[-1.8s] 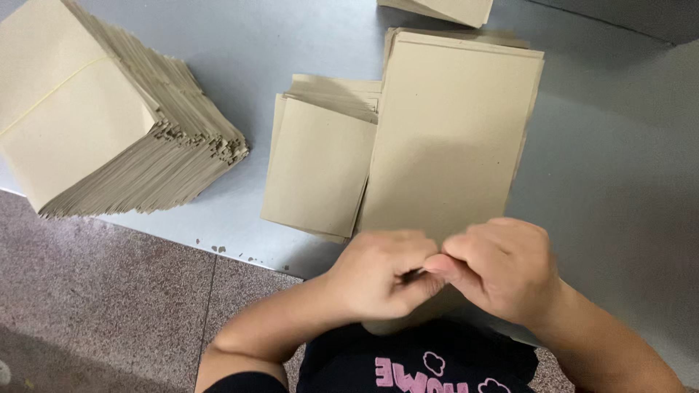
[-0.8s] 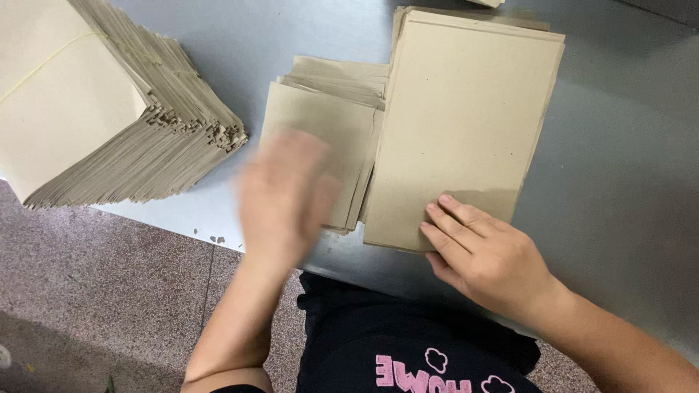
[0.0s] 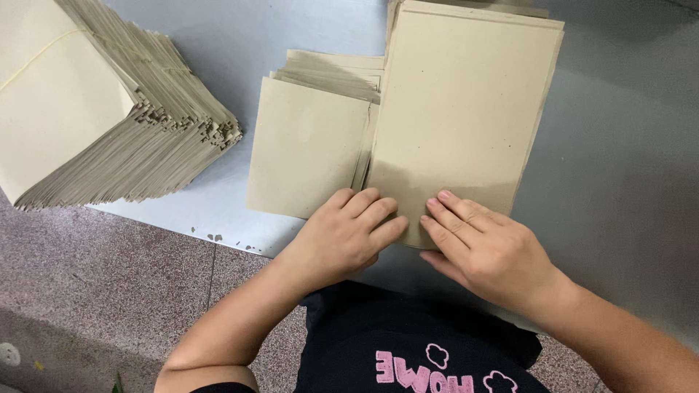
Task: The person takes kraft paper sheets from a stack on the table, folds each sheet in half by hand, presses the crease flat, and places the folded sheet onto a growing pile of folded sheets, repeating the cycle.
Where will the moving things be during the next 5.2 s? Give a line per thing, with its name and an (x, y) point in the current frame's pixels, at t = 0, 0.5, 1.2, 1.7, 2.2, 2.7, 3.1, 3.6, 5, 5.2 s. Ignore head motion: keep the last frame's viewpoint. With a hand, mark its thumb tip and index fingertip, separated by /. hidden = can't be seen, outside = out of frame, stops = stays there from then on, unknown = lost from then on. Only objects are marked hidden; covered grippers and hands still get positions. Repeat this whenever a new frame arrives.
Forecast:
kraft paper sheet: (461, 131) (461, 131) (464, 130) (462, 131) (410, 178) (444, 204) (457, 197) (442, 285) (321, 157) (318, 147)
left hand: (374, 244)/(401, 219) (377, 241)/(394, 222) (386, 230)/(380, 226) (386, 227)/(379, 225) (392, 240)/(364, 117) (413, 220)/(431, 192) (405, 193)/(410, 173) (440, 266)/(411, 272) (316, 228)/(311, 139) (338, 229)/(318, 162)
right hand: (425, 252)/(429, 218) (428, 255)/(430, 221) (427, 252)/(431, 222) (422, 266)/(429, 224) (475, 253)/(465, 241) (496, 193)/(508, 142) (512, 184)/(500, 175) (470, 220)/(487, 219) (423, 243)/(420, 211) (420, 238)/(418, 209)

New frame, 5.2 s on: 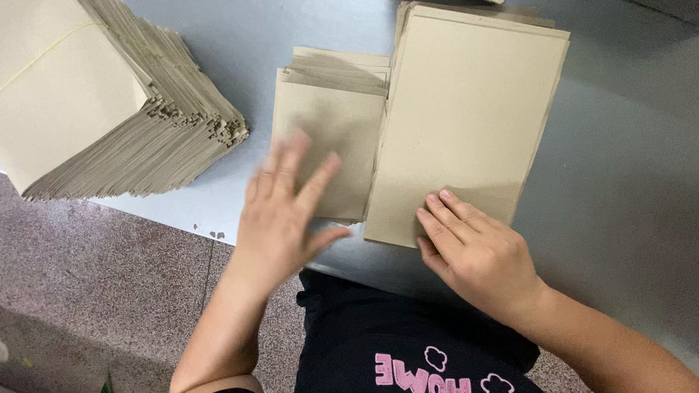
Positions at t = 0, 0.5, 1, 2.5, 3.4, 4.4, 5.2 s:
kraft paper sheet: (464, 133) (464, 133) (465, 133) (471, 194) (446, 217) (375, 183) (310, 139)
kraft paper sheet: hidden hidden hidden hidden hidden (616, 151) (465, 143)
left hand: (341, 229)/(325, 161) (373, 243)/(363, 226) (370, 239)/(365, 226) (443, 195)/(438, 129) (414, 199)/(418, 136) (323, 160)/(351, 124) (275, 154)/(265, 140)
right hand: (423, 240)/(422, 212) (416, 240)/(424, 206) (408, 244)/(423, 206) (493, 218)/(499, 200) (549, 150)/(548, 141) (642, 171)/(647, 158) (406, 251)/(403, 234)

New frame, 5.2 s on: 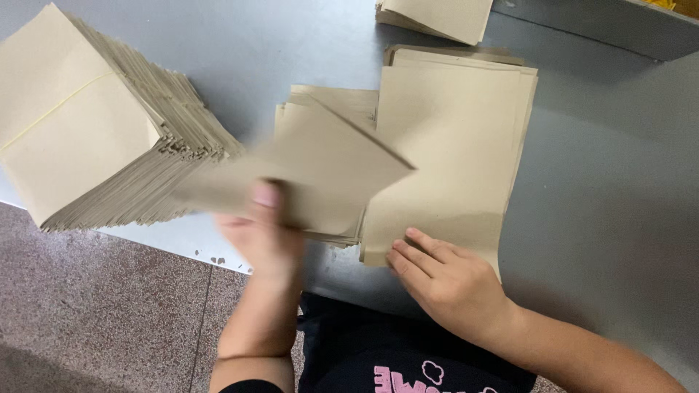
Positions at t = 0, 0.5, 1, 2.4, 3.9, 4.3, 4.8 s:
kraft paper sheet: (306, 169) (454, 204) (438, 221) (322, 166) stops
kraft paper sheet: (448, 169) (452, 157) (452, 157) (454, 162) (479, 229) (458, 215) (458, 290)
left hand: (274, 184)/(265, 171) (419, 212)/(418, 198) (403, 203)/(410, 196) (371, 262)/(385, 231) (436, 251)/(434, 211) (423, 228)/(421, 197) (447, 291)/(425, 293)
right hand: (400, 272)/(396, 255) (496, 215)/(504, 171) (491, 201)/(487, 177) (422, 270)/(430, 220) (512, 235)/(573, 164) (494, 216)/(495, 207) (478, 226)/(500, 234)

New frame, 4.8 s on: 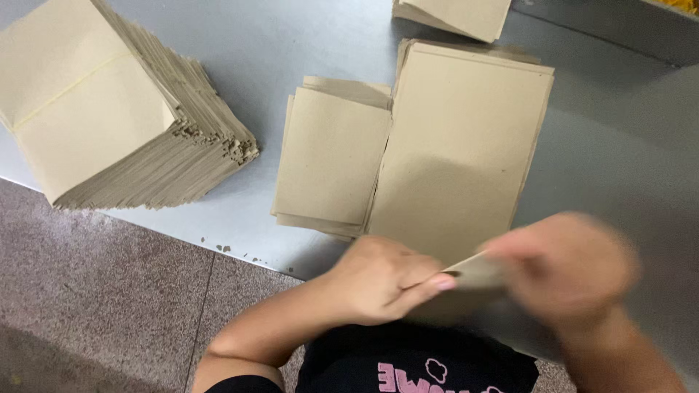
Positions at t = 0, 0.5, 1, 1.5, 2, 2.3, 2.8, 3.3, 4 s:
kraft paper sheet: (464, 286) (321, 137) (329, 167) stops
kraft paper sheet: (459, 162) (459, 162) (459, 162) (459, 162) (459, 162) (459, 162) (464, 155) (465, 149) (459, 177)
left hand: (453, 287)/(431, 288) (266, 177)/(274, 185) (376, 254)/(391, 232) (378, 250)/(394, 230) (379, 255)/(381, 242) (376, 257)/(384, 236) (364, 252)/(372, 243) (369, 256)/(378, 243) (397, 262)/(370, 139)
right hand: (488, 223)/(510, 232) (441, 242)/(457, 207) (421, 262)/(420, 229) (417, 267)/(421, 228) (426, 264)/(424, 233) (424, 263)/(424, 231) (424, 265)/(424, 232) (433, 249)/(427, 233) (506, 250)/(492, 245)

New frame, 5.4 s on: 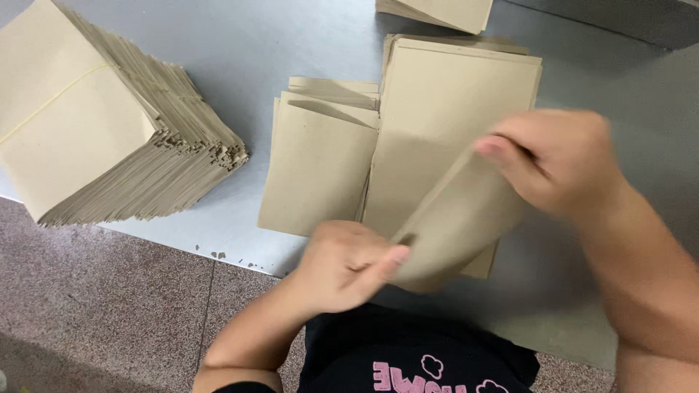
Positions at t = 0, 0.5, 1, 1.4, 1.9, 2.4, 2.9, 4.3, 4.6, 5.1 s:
kraft paper sheet: (459, 218) (300, 165) stops
kraft paper sheet: (442, 147) (442, 147) (442, 147) (442, 147) (454, 152) (455, 153) (455, 147) (451, 209) (442, 267) (425, 260)
left hand: (391, 257)/(387, 264) (269, 202)/(231, 189) (386, 258)/(404, 232) (396, 258)/(406, 237) (399, 256)/(396, 244) (385, 256)/(396, 244) (410, 243)/(398, 235) (412, 215)/(410, 192) (447, 275)/(427, 270) (394, 282)/(393, 249)

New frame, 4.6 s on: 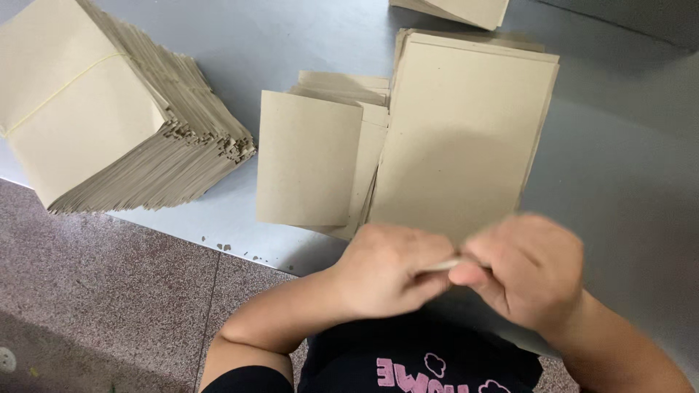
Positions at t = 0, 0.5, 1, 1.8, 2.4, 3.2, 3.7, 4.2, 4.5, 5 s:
kraft paper sheet: (450, 267) (435, 259) (329, 163) hidden hidden hidden hidden hidden hidden hidden
pile of folded kraft sheets: (333, 155) (333, 155) (332, 157) (475, 214) (468, 178) hidden hidden (473, 10) hidden hidden
left hand: (453, 276)/(433, 270) (399, 281)/(399, 247) (308, 174)/(257, 126) (387, 229)/(357, 162) (448, 215)/(414, 135) unknown
right hand: (453, 262)/(476, 241) (470, 214)/(485, 220) (425, 269)/(431, 218) (484, 237)/(584, 104) (449, 242)/(536, 122) outside/(675, 86) (526, 156)/(548, 122) (429, 269)/(432, 219) (437, 267)/(439, 222) (456, 250)/(455, 238)

